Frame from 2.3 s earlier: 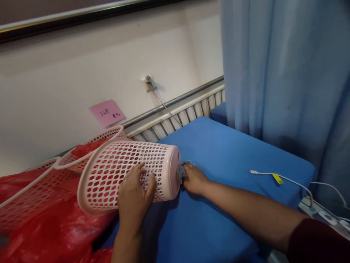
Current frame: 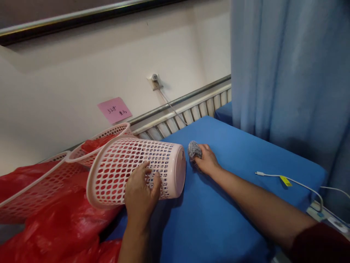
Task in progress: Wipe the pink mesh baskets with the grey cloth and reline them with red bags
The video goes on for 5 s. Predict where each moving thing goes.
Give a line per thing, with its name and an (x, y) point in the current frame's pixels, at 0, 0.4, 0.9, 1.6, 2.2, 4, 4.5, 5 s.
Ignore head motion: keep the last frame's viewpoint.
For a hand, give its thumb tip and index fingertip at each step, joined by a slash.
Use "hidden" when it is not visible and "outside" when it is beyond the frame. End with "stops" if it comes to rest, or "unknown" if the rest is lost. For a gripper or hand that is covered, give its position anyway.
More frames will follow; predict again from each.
pink mesh basket: (136, 171) (136, 174) (135, 177) (135, 174) (137, 175) (151, 168) (166, 180) (182, 171)
grey cloth: (195, 150) (189, 181) (188, 164) (188, 168) (194, 168) (189, 173) hidden hidden
left hand: (156, 172)/(154, 172) (160, 173)/(156, 174) (159, 172)/(155, 176) (158, 174)/(154, 180) (161, 174)/(157, 179) (130, 186)/(99, 183) (164, 197)/(144, 193) (148, 191)/(147, 179)
right hand: (194, 158)/(191, 149) (189, 185)/(185, 180) (189, 169)/(185, 163) (187, 172)/(185, 164) (190, 164)/(187, 158) (194, 183)/(186, 171) unknown

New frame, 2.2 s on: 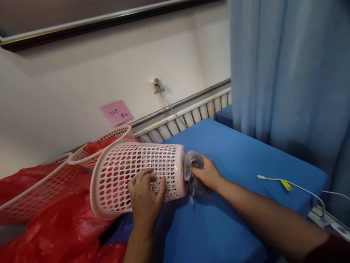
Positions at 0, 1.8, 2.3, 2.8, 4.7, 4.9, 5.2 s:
pink mesh basket: (138, 177) (152, 170) (167, 183) (183, 173) (167, 170) (173, 161) (174, 166)
grey cloth: (194, 171) (189, 175) hidden hidden (171, 147) (153, 198) (195, 194)
left hand: (162, 176)/(158, 181) (131, 188)/(101, 184) (164, 200)/(145, 195) (149, 194)/(148, 182) (131, 194)/(148, 174) (141, 186)/(150, 173) (149, 183)/(150, 172)
right hand: (190, 167)/(188, 160) (194, 186)/(186, 174) unknown

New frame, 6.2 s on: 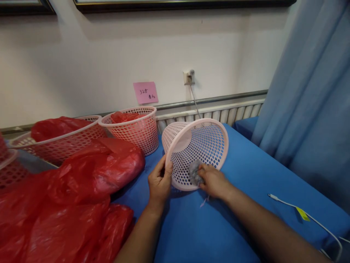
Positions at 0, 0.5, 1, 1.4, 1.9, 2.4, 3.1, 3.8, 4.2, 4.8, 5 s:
pink mesh basket: (195, 153) (195, 151) (201, 147) (198, 145) (195, 149) stops
grey cloth: (196, 173) (186, 194) (202, 164) (194, 167) (203, 161) (193, 171) (196, 170) (190, 165) (211, 179) (189, 172) (191, 172)
left hand: (172, 163)/(171, 154) (171, 162)/(169, 154) (188, 175)/(183, 170) (195, 179)/(197, 179) (186, 181)/(187, 185) (183, 180)/(184, 183) (185, 178)/(184, 185) (183, 178)/(182, 184) (178, 175)/(177, 181) stops
right hand: (201, 181)/(197, 178) (190, 192)/(180, 185) (206, 170)/(205, 165) (198, 167)/(194, 169) (214, 166)/(207, 154) (202, 179)/(192, 169) (193, 160)/(195, 149) (194, 169)/(188, 162) (212, 165)/(206, 167) (194, 187)/(186, 169) (201, 177)/(190, 168)

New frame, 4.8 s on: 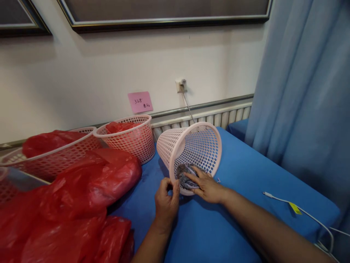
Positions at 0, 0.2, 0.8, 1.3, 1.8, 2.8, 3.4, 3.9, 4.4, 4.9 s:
pink mesh basket: (190, 156) (190, 156) (188, 158) (190, 163) (201, 156) (189, 152) (200, 153) (201, 155) (194, 162) (207, 155)
grey cloth: (186, 177) (189, 177) (190, 170) (197, 163) (195, 169) (203, 161) (190, 172) (210, 157) (194, 178) (199, 170)
left hand: (176, 182)/(176, 188) (176, 182)/(175, 188) (174, 181)/(173, 185) (163, 177)/(161, 183) (185, 183)/(182, 182) (182, 181)/(182, 184) (185, 182)/(183, 175) (183, 183)/(178, 170) (161, 177)/(158, 166) (200, 194)/(201, 189)
right hand: (193, 192)/(184, 174) (199, 182)/(187, 173) (193, 183)/(187, 175) (201, 173)/(193, 168) (194, 177)/(197, 161) (209, 173)/(201, 164) (193, 183)/(189, 168) (214, 168)/(207, 161) (203, 186)/(194, 184) (203, 182)/(197, 170)

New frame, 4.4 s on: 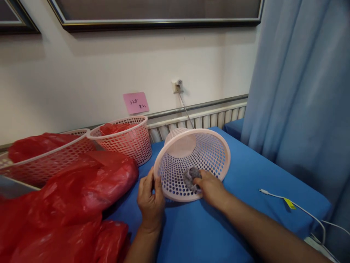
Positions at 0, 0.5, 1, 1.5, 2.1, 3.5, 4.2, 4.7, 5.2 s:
pink mesh basket: (191, 162) (205, 155) (194, 157) (193, 157) (197, 153) (197, 158) (192, 156) (189, 156) (186, 156)
grey cloth: (192, 178) (197, 169) (202, 164) (190, 185) (201, 167) (214, 158) (199, 175) (161, 182) (221, 160)
left hand: (159, 178)/(156, 167) (199, 193)/(199, 188) (176, 184)/(176, 188) (178, 184)/(173, 181) (189, 187)/(184, 188) (179, 184)/(179, 192) (180, 185)/(180, 193) unknown
right hand: (201, 186)/(193, 184) (201, 182)/(195, 170) (209, 173)/(202, 172) (187, 190)/(182, 182) (208, 176)/(201, 171) (218, 167)/(213, 164) (207, 185)/(199, 181) (172, 193)/(167, 182) (218, 158)/(216, 153)

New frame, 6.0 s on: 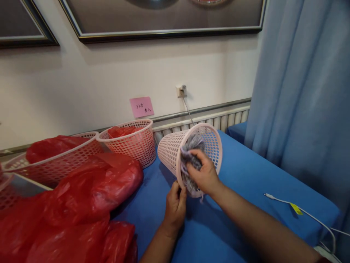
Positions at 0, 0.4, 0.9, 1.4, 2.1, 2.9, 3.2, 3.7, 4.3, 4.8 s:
pink mesh basket: (190, 156) (194, 159) (194, 159) (199, 155) (193, 160) (198, 159) (200, 156) (198, 159) (201, 164) (200, 162)
grey cloth: (191, 159) (214, 166) (190, 195) (200, 183) (208, 172) (202, 185) (212, 167) (209, 184) (220, 165) (192, 171)
left hand: (186, 186)/(189, 189) (179, 184)/(182, 191) (171, 183)/(170, 181) (189, 185)/(191, 186) (174, 183)/(175, 191) (199, 195)/(199, 193) (187, 185)/(186, 188) (183, 185)/(180, 181) (182, 186)/(183, 182) (182, 187)/(184, 180)
right hand: (187, 164)/(185, 155) (221, 177)/(214, 175) (188, 198)/(185, 189) (204, 189)/(199, 182) (216, 179)/(209, 172) (202, 189)/(197, 183) (220, 176)/(213, 168) (214, 187)/(207, 182) (227, 171)/(222, 164) (191, 164)/(189, 156)

